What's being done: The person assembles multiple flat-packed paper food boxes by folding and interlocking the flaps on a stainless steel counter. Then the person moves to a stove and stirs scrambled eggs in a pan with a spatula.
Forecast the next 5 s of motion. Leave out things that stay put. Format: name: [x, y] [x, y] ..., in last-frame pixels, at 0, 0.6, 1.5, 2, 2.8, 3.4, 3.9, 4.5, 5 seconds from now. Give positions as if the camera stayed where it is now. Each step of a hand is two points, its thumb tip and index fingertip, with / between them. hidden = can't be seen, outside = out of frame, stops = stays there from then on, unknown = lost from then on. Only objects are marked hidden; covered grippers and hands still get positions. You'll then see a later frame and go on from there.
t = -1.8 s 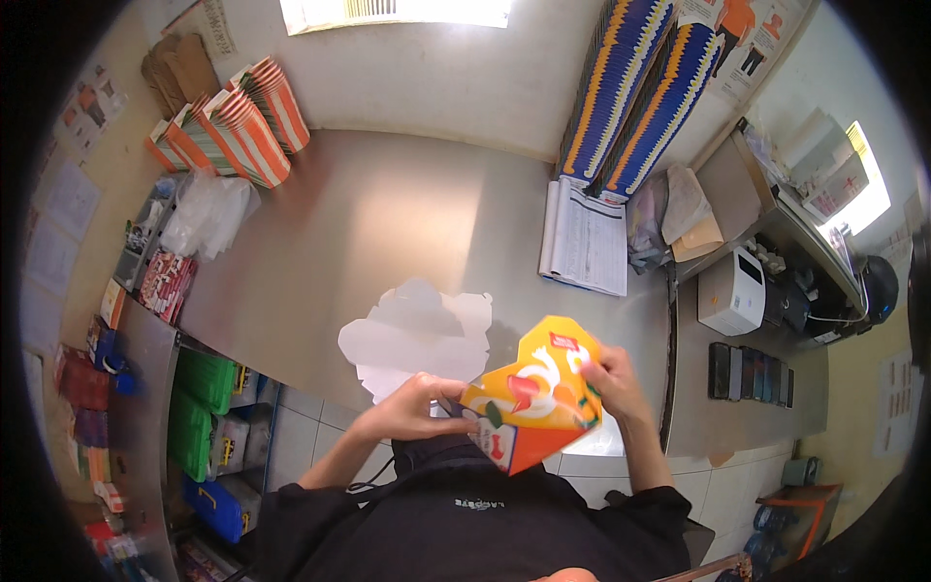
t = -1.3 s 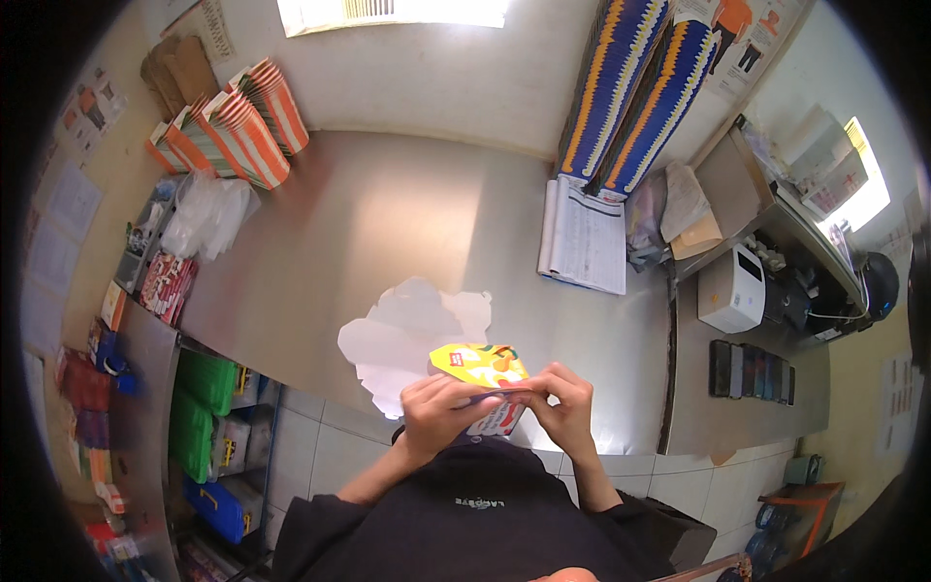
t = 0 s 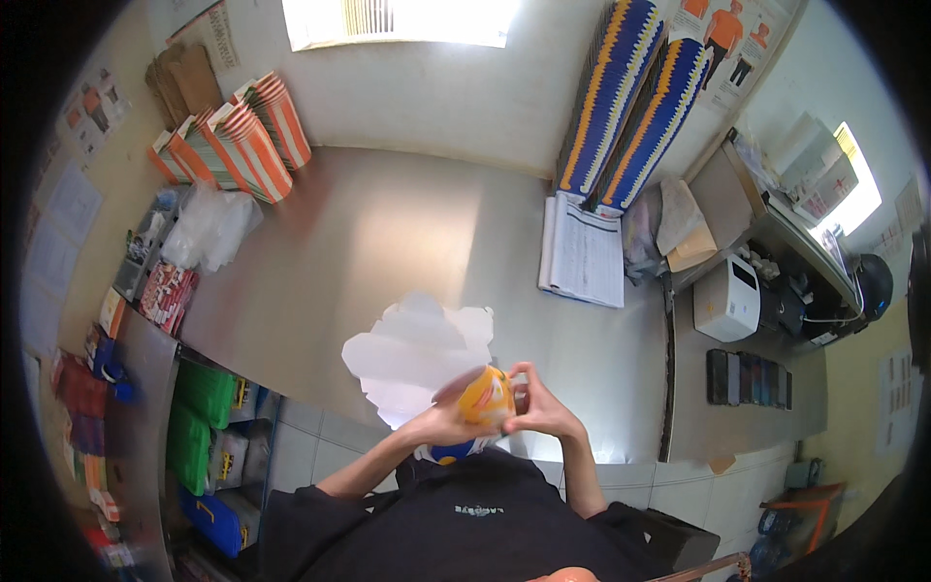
colorful paper food box: [477, 403] [407, 378] [307, 319] [290, 308] stops
colorful paper food box: [410, 361] [410, 361] [410, 361] [434, 386] [431, 360] [405, 379] [408, 389] [414, 325] [414, 377]
left hand: [502, 430]/[507, 398] [396, 432]/[386, 410] [323, 345]/[269, 321] [362, 411]/[374, 371] [365, 373]/[344, 323] [349, 346]/[368, 332] [338, 369]/[372, 351] [356, 337]/[364, 318] [377, 358]/[380, 331]
right hand: [500, 426]/[502, 369] [448, 443]/[456, 350] [418, 439]/[411, 406] [411, 433]/[393, 418] [423, 373]/[415, 359] [357, 348]/[364, 307] [391, 339]/[389, 331] [370, 334]/[381, 336] [373, 325]/[397, 321]

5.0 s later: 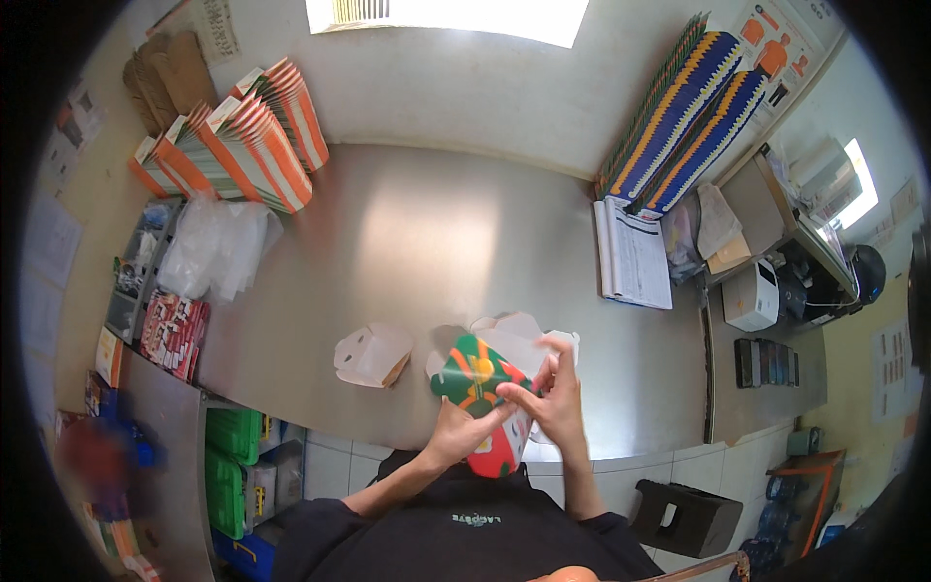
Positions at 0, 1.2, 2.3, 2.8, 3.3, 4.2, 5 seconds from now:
colorful paper food box: [487, 396] [501, 424] [478, 457] [466, 431] [487, 430] [463, 357] [504, 414]
left hand: [515, 406]/[510, 376] [466, 437]/[453, 384] [492, 464]/[492, 441] [400, 462]/[407, 433] [491, 425]/[481, 401] [477, 373]/[474, 352] [500, 452]/[502, 402]
right hand: [505, 372]/[521, 360] [549, 401]/[552, 395] [528, 486]/[509, 443] [525, 427]/[518, 407] [497, 422]/[506, 379] [493, 372]/[497, 373] [533, 366]/[542, 374]

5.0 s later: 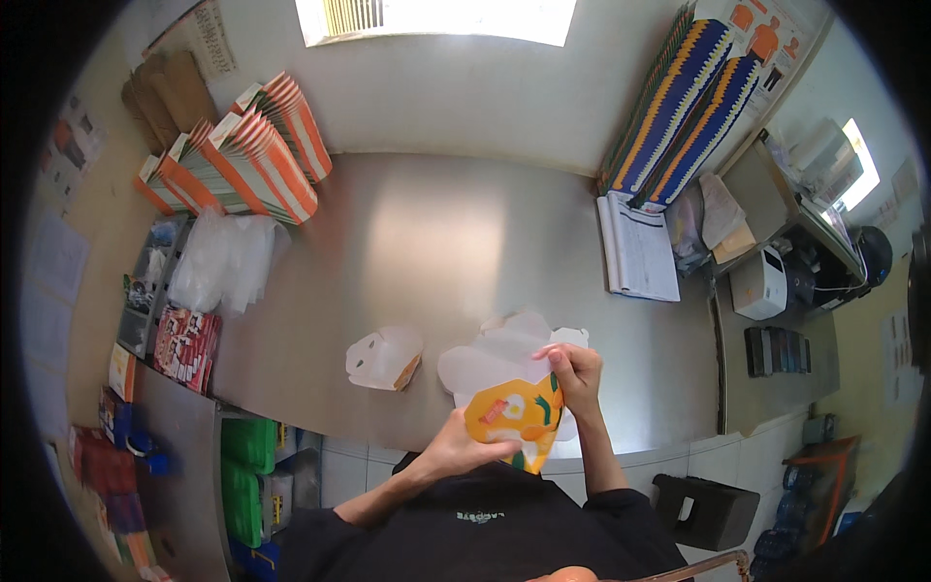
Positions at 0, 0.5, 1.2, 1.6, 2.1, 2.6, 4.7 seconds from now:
colorful paper food box: [515, 412] [498, 443] [490, 448] [478, 467] [466, 327] [461, 280] [449, 235]
colorful paper food box: [498, 361] [498, 361] [498, 361] [498, 361] [498, 361] [498, 361] [484, 396]
left hand: [512, 449]/[512, 400] [524, 415]/[498, 398] [490, 455]/[494, 436] [476, 478]/[494, 455] [464, 373]/[466, 341] [442, 307]/[442, 308] [502, 421]/[486, 386]
right hand: [541, 363]/[550, 370] [513, 420]/[513, 382] [532, 453]/[522, 442] [522, 473]/[487, 426] [492, 369]/[491, 353] [522, 452]/[494, 434] [504, 407]/[499, 394]

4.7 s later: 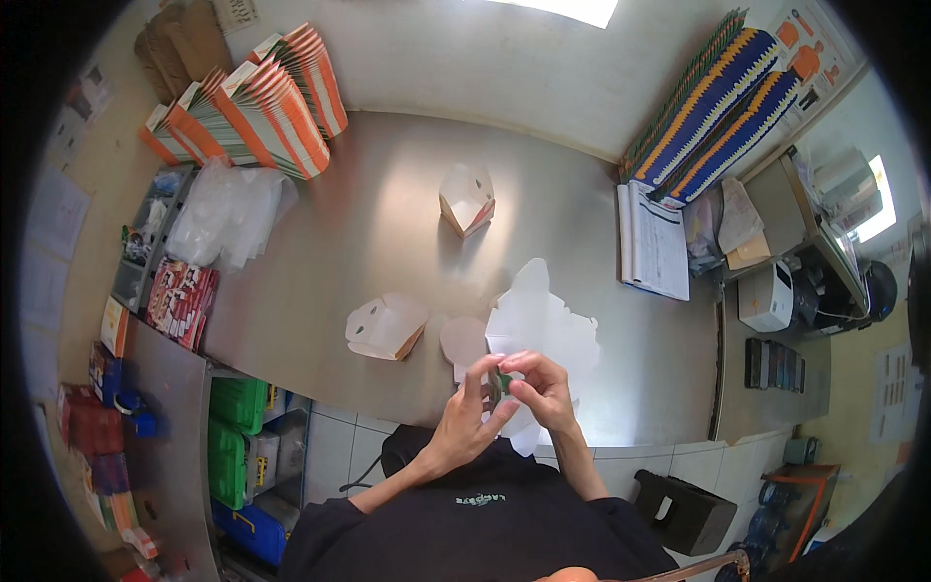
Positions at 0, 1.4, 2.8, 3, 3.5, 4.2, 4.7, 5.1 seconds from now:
colorful paper food box: [498, 371] [558, 364] [500, 332] [499, 382] [528, 401] [523, 407] [509, 445] [501, 451]
left hand: [506, 397]/[493, 360] [527, 366]/[515, 346] [516, 375]/[512, 356] [530, 395]/[525, 368] [500, 388]/[483, 343] [494, 386]/[479, 361] [502, 439]/[510, 416] [498, 450]/[501, 418]
right hand: [509, 384]/[505, 369] [644, 288]/[653, 269] [516, 361]/[525, 361] [515, 374]/[548, 310] [521, 359]/[551, 367] [552, 380]/[561, 374] [549, 440]/[535, 433] [537, 457]/[521, 394]

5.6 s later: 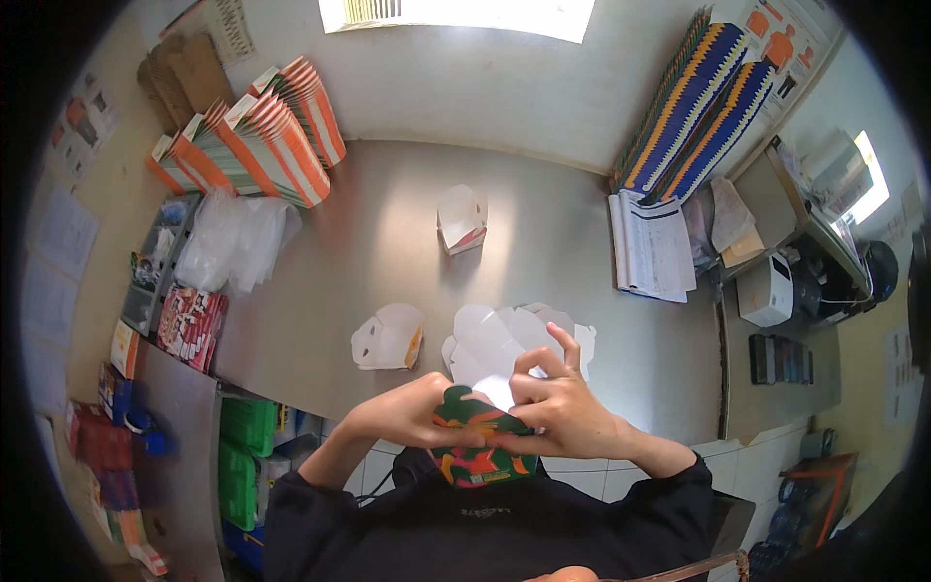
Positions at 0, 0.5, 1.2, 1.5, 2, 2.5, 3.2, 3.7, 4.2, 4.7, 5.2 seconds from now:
colorful paper food box: [483, 436] [516, 441] [510, 365] [482, 350] [485, 352] [511, 421] [520, 395] [509, 426] [501, 435] [493, 374] [494, 376]
left hand: [478, 450]/[487, 425] [504, 437]/[503, 385] [490, 399]/[487, 393] [490, 385]/[493, 364] [513, 389]/[503, 356] [507, 419]/[500, 374] [506, 410]/[488, 371] [512, 433]/[516, 410] [506, 438]/[508, 419] [500, 370]/[500, 367] [499, 378]/[500, 373]
right hand: [508, 452]/[511, 415] [545, 430]/[539, 413] [545, 393]/[543, 388] [508, 390]/[522, 380] [502, 375]/[519, 364] [512, 381]/[531, 380] [553, 375]/[561, 375] [552, 437]/[537, 426] [543, 448]/[525, 393] [538, 386]/[529, 363] [550, 407]/[531, 371]

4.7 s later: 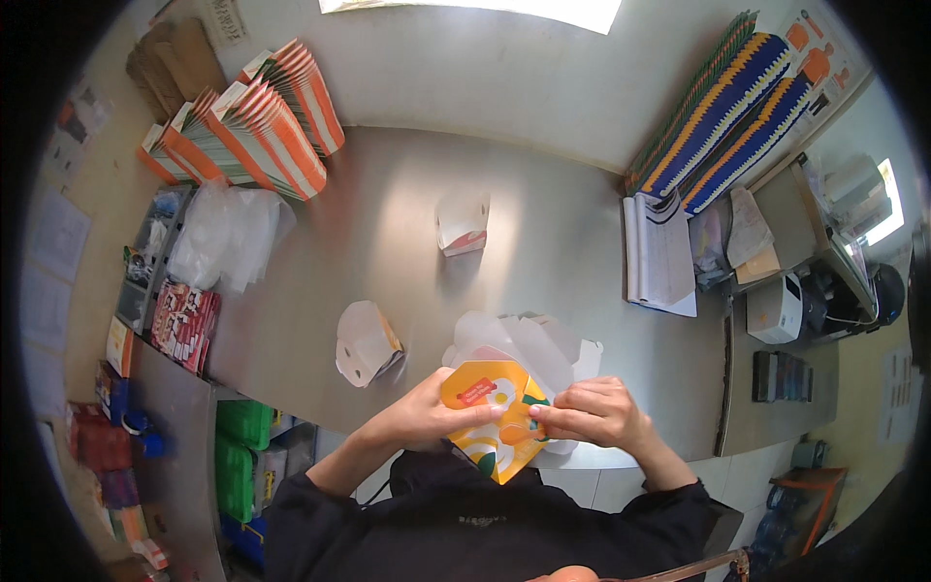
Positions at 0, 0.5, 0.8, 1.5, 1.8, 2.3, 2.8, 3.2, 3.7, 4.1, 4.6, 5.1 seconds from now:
colorful paper food box: [495, 416] [495, 419] [490, 430] [541, 266] stops
colorful paper food box: [506, 346] [506, 346] [506, 346] [509, 372] [506, 387] [497, 382] [458, 388] [450, 354] [506, 399] [502, 438] [485, 458] [492, 464]
left hand: [502, 415]/[502, 405] [500, 421]/[502, 408] [498, 433]/[507, 405] outside [481, 552]/[488, 449] [481, 422]/[477, 400] [464, 435]/[463, 414] [459, 395]/[462, 379] [517, 457]/[518, 423] [485, 436]/[466, 406] [501, 438]/[477, 425] [491, 491]/[500, 460]
right hand: [541, 429]/[534, 411] [551, 453]/[535, 418] [526, 460]/[520, 418] [472, 395]/[472, 366] [515, 387]/[507, 371] [519, 394]/[530, 365] [505, 438]/[509, 435] [480, 400]/[490, 397] [531, 373]/[546, 334] [484, 416]/[500, 407] [509, 441]/[506, 428] [538, 488]/[524, 485]

